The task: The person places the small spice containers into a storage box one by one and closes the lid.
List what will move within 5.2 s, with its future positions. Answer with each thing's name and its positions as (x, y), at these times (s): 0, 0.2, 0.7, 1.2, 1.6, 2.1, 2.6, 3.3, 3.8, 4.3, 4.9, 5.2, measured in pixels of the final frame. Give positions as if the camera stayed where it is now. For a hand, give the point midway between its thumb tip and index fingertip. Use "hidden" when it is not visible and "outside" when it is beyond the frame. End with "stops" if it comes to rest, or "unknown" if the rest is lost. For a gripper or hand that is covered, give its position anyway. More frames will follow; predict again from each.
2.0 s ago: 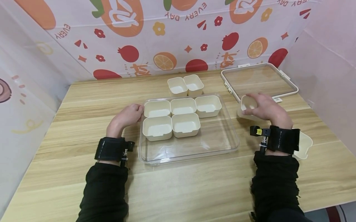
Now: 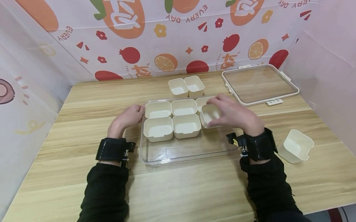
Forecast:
small cream spice container: (296, 146) (296, 146) (296, 146) (296, 146) (296, 146) (296, 146) (296, 146) (296, 146) (296, 146) (296, 146) (283, 148) (284, 148)
right hand: (198, 115) (198, 115) (196, 118) (195, 120) (194, 122) (193, 122) (193, 122) (204, 110) (231, 116) (262, 129) (271, 139) (274, 142)

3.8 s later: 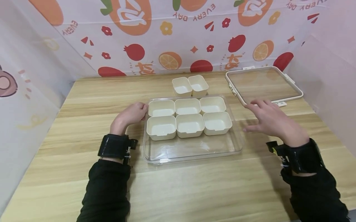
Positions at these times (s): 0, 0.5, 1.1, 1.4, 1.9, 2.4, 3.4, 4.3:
small cream spice container: (301, 150) (301, 150) (292, 151) (292, 151) (288, 144) (267, 128) (252, 123) (252, 122)
right hand: (236, 118) (266, 131) (275, 142) (278, 144) (274, 136) (253, 120) (239, 113) (238, 121)

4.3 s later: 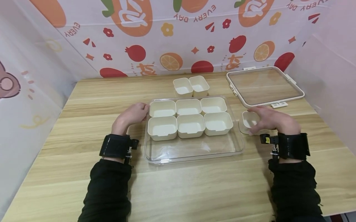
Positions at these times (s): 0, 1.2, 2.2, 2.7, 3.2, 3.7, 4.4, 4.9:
small cream spice container: (253, 122) (254, 111) (235, 105) (223, 110) (208, 116) (194, 123) (184, 130) (177, 138)
right hand: (239, 122) (242, 107) (225, 104) (211, 108) (195, 115) (182, 121) (171, 130) (164, 137)

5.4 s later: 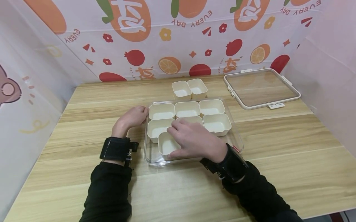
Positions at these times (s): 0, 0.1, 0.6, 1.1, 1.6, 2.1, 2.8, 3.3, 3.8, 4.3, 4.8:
small cream spice container: (172, 144) (171, 146) (168, 149) (163, 151) stops
right hand: (161, 147) (160, 148) (158, 152) (154, 155) (152, 156) (151, 156) (151, 155) (159, 130) (179, 106) (190, 89) (193, 80)

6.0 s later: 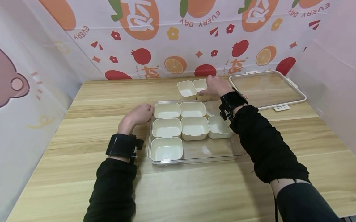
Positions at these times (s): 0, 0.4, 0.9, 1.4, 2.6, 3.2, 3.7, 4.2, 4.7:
small cream spice container: (203, 89) (203, 88) (202, 88) (204, 88) (205, 81) (204, 77) (204, 77) (202, 78) (201, 83)
right hand: (195, 88) (195, 87) (194, 89) (197, 88) (200, 78) (200, 74) (201, 73) (199, 76) (198, 81)

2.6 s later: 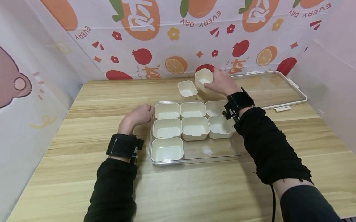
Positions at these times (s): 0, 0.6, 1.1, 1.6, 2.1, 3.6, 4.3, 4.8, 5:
small cream spice container: (205, 81) (205, 78) (204, 77) (202, 78) (201, 83) (199, 112) (198, 125) (200, 129) (200, 131)
right hand: (200, 78) (200, 74) (201, 74) (200, 76) (198, 81) (196, 107) (195, 119) (197, 127) (198, 129)

